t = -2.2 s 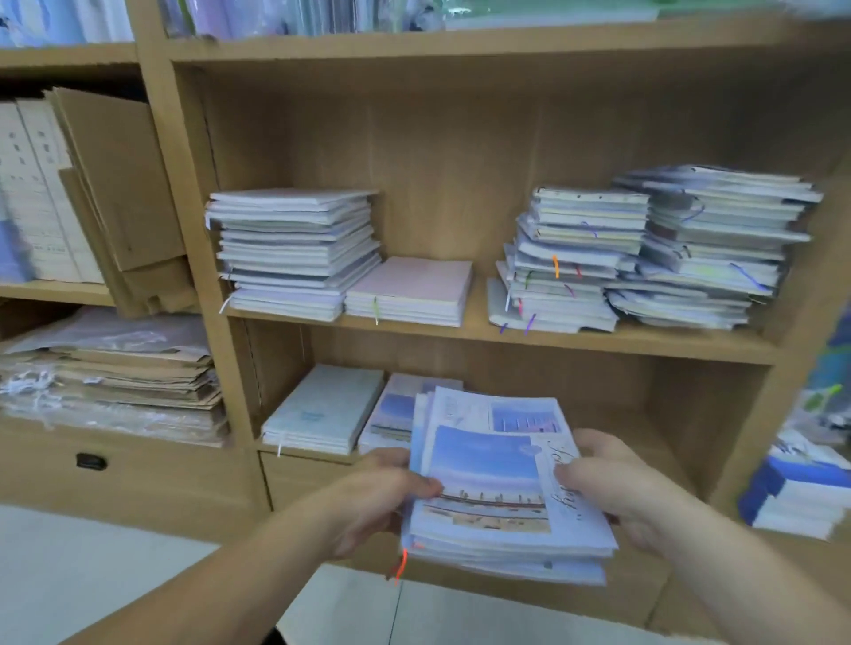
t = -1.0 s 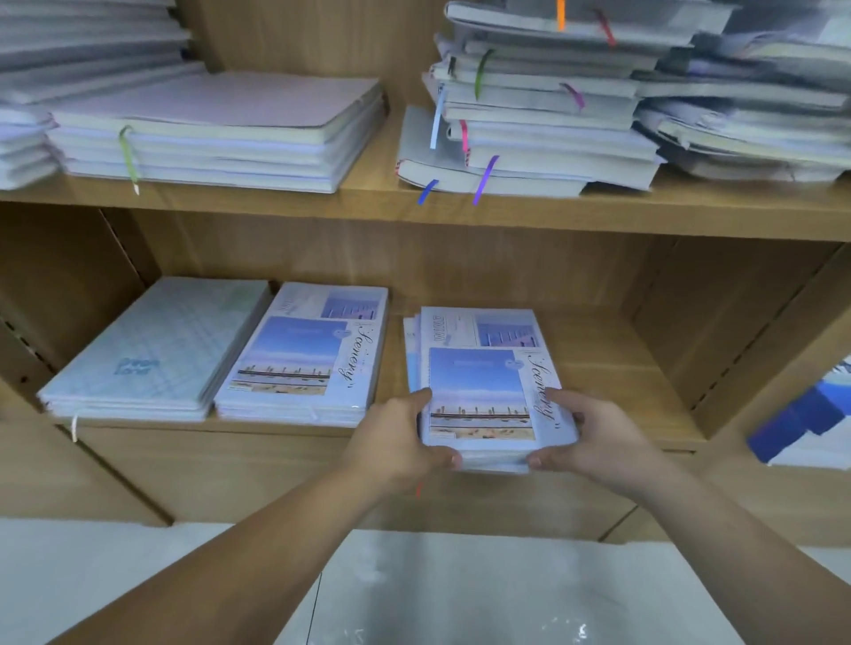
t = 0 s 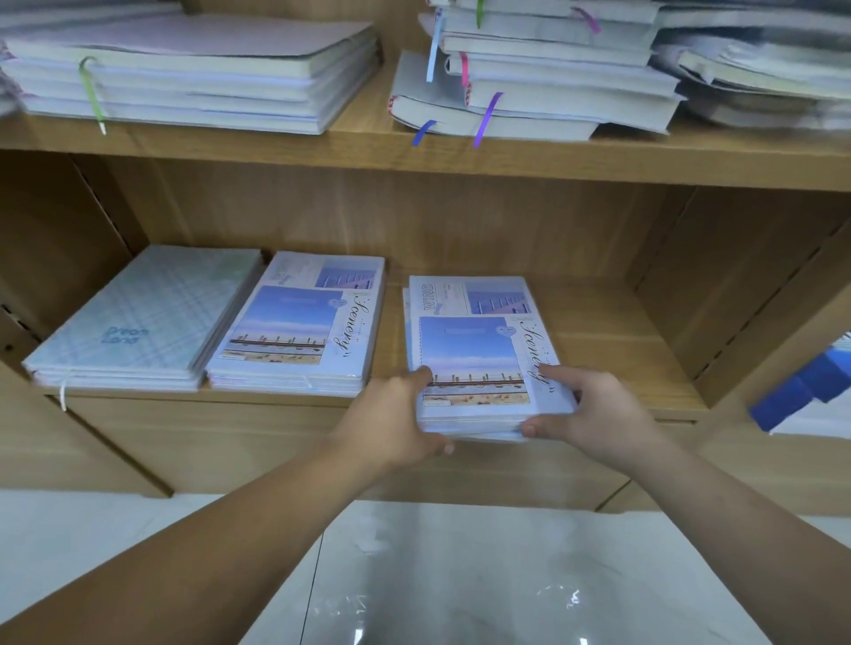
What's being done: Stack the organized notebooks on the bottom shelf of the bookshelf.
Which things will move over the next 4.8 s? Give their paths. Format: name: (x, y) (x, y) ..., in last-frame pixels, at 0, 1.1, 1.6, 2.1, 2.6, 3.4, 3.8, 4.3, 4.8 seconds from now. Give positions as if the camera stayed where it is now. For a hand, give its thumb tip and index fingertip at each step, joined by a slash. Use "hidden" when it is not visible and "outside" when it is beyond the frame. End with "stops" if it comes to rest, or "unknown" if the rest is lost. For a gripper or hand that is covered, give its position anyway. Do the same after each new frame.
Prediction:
stack of blue Scenery notebooks: (480, 354) (495, 354) stops
left hand: (454, 441)/(431, 374) (445, 434)/(440, 363) (446, 420)/(440, 365) (450, 399)/(438, 367) (439, 423)/(445, 378) (443, 429)/(435, 390) (438, 431)/(418, 421) (449, 427)/(434, 417) (443, 433)/(429, 416)
right hand: (518, 430)/(536, 365) (520, 442)/(544, 371) (549, 432)/(556, 373) (554, 434)/(565, 386) (549, 436)/(562, 389) (550, 435)/(562, 392) (548, 452)/(561, 436) (556, 446)/(558, 413) (549, 441)/(559, 418)

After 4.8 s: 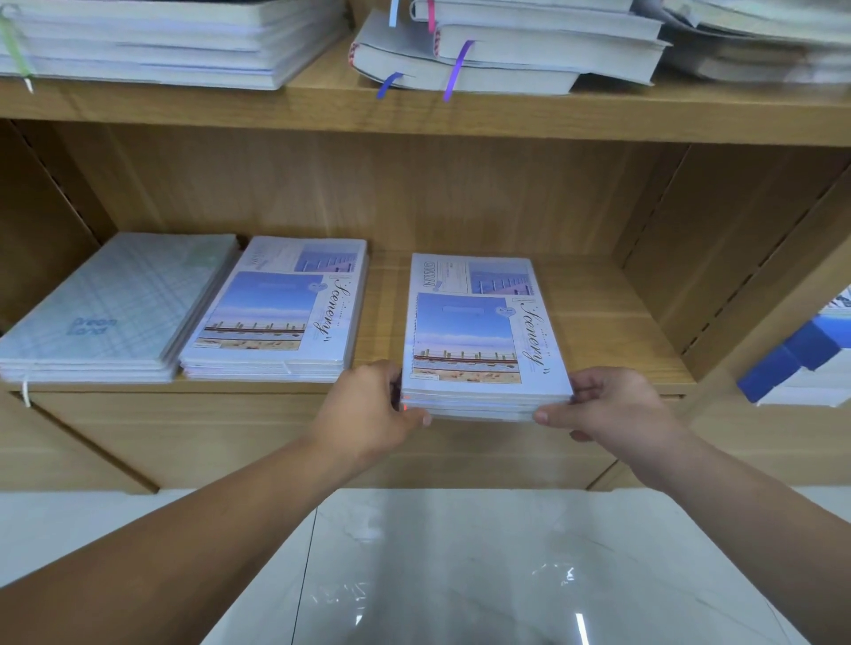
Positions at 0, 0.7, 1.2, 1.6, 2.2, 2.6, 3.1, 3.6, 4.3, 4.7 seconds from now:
stack of blue Scenery notebooks: (480, 332) (480, 335) (481, 334) (480, 333) (479, 334) (481, 334) (477, 332) (455, 321) (446, 309) (449, 307)
left hand: (428, 416)/(414, 399) (420, 414)/(411, 395) (419, 409)/(409, 402) (434, 395)/(412, 393) (430, 396)/(415, 388) (432, 411)/(427, 361) (428, 398)/(416, 338) (404, 391)/(396, 333) (409, 380)/(385, 320) (398, 378)/(391, 330)
right hand: (537, 420)/(547, 396) (531, 430)/(551, 403) (532, 428)/(548, 419) (528, 408)/(546, 406) (535, 414)/(546, 397) (528, 421)/(551, 365) (510, 421)/(540, 343) (493, 407)/(519, 330) (480, 385)/(508, 316) (491, 388)/(515, 332)

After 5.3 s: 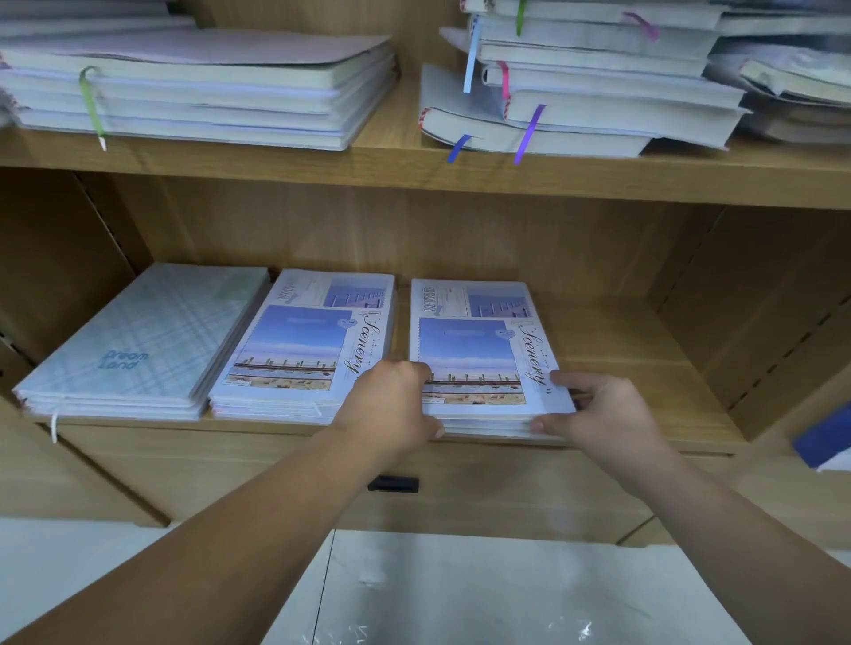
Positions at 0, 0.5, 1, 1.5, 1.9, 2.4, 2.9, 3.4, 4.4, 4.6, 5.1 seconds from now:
stack of blue Scenery notebooks: (481, 352) (483, 354) (483, 353) (482, 348) (482, 350) (483, 352) (478, 351) (480, 354) (450, 343) stops
stack of pink notebooks: (206, 78) (206, 78) (206, 78) (206, 78) (206, 78) (206, 78) (206, 78) (206, 78) (206, 78) (217, 51) (234, 61)
left hand: (442, 428)/(426, 384) (436, 431)/(426, 388) (415, 425)/(431, 363) (418, 418)/(431, 360) (417, 421)/(427, 363) (412, 424)/(401, 428) (410, 425)/(404, 439) (406, 453)/(400, 451) outside outside (34, 125)/(31, 22)
right hand: (528, 428)/(549, 376) (527, 439)/(554, 379) (531, 440)/(551, 374) (524, 434)/(546, 368) (532, 437)/(542, 369) (543, 425)/(554, 428) (543, 424)/(552, 427) (551, 445)/(573, 460) outside/(326, 30) (145, 25)/(300, 31) (310, 130)/(304, 87)

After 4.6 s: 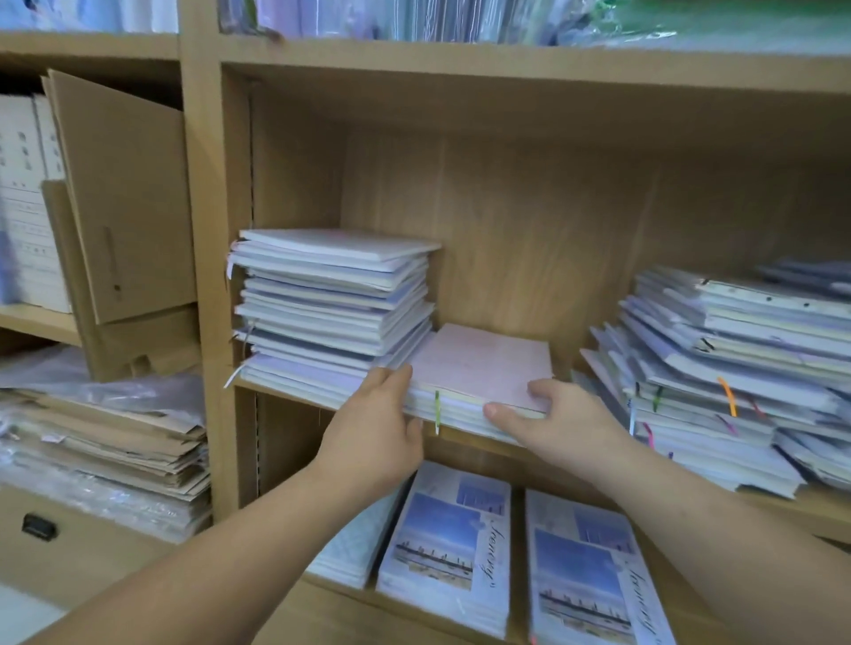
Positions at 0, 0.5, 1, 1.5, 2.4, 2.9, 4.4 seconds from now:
stack of pink notebooks: (479, 376) (485, 381) (515, 429) (520, 529) outside outside outside
left hand: (415, 410)/(407, 361) (409, 419)/(421, 374) (410, 425)/(415, 417) (435, 630)/(450, 509) outside outside outside
right hand: (488, 401)/(530, 382) (547, 451)/(538, 419) (609, 537)/(578, 458) (625, 545)/(605, 470) outside outside outside

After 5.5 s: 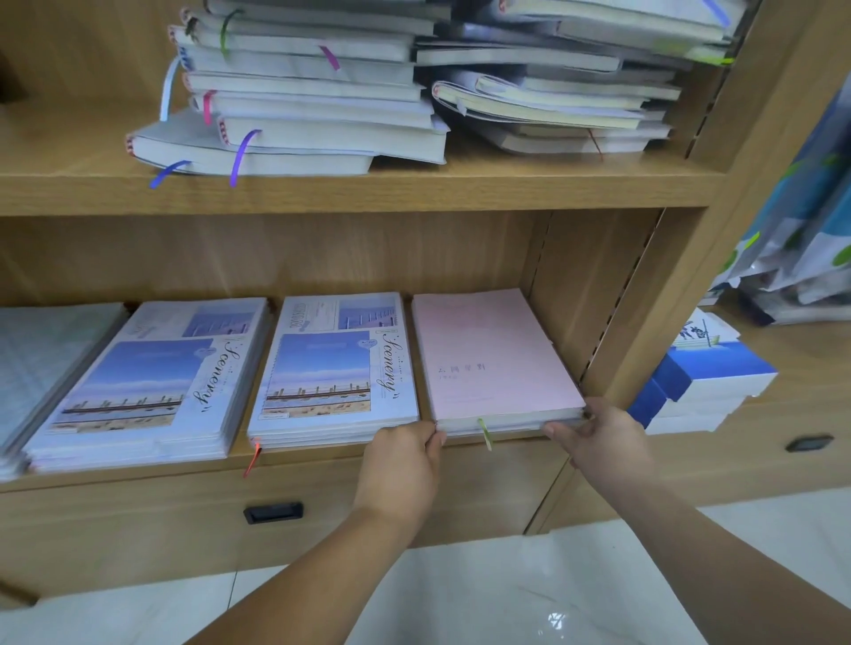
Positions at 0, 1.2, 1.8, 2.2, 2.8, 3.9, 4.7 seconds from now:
stack of pink notebooks: (489, 359) (488, 353) (399, 454) stops
left hand: (436, 429)/(423, 461) (439, 411)/(433, 435) (435, 458)/(432, 468) (224, 381)/(239, 353) unknown
right hand: (544, 424)/(572, 424) (549, 407)/(573, 424) (522, 421)/(540, 418) (241, 307)/(316, 344) unknown

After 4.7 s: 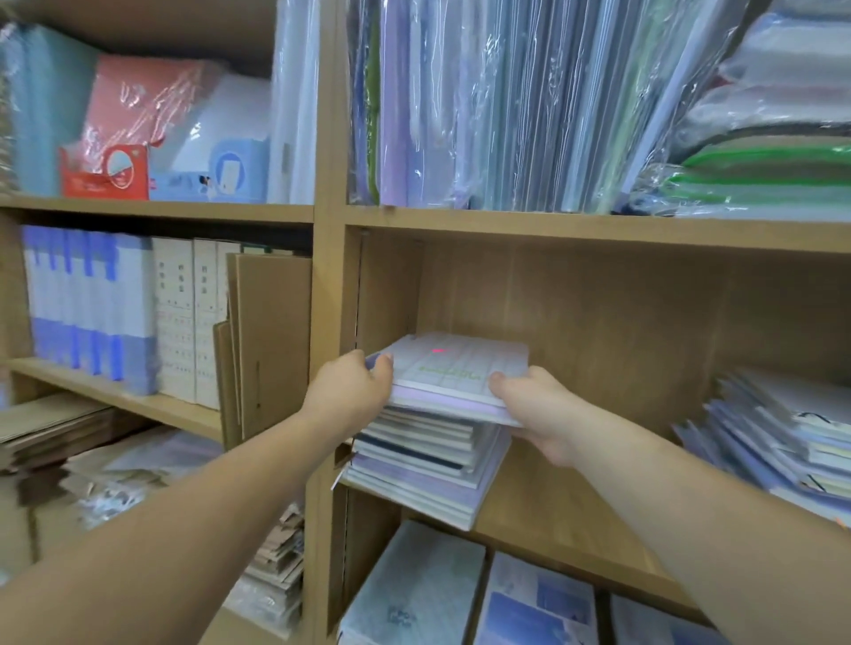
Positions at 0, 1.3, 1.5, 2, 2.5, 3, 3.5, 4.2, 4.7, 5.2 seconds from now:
bunch of notebooks with grid-pattern top cover: (449, 372) outside outside (427, 609) (416, 610) (413, 601) (418, 584) (417, 587) stops
left hand: (387, 350)/(369, 377) outside outside (366, 626)/(367, 578) (360, 627)/(352, 605) outside/(358, 613) outside/(363, 602) (356, 628)/(353, 590) (356, 623)/(351, 597) (347, 616)/(348, 625)
right hand: (487, 368)/(497, 373) outside outside (459, 603)/(490, 558) (432, 634)/(463, 605) outside/(446, 610) outside/(453, 604) outside/(446, 618) outside/(444, 629) outside

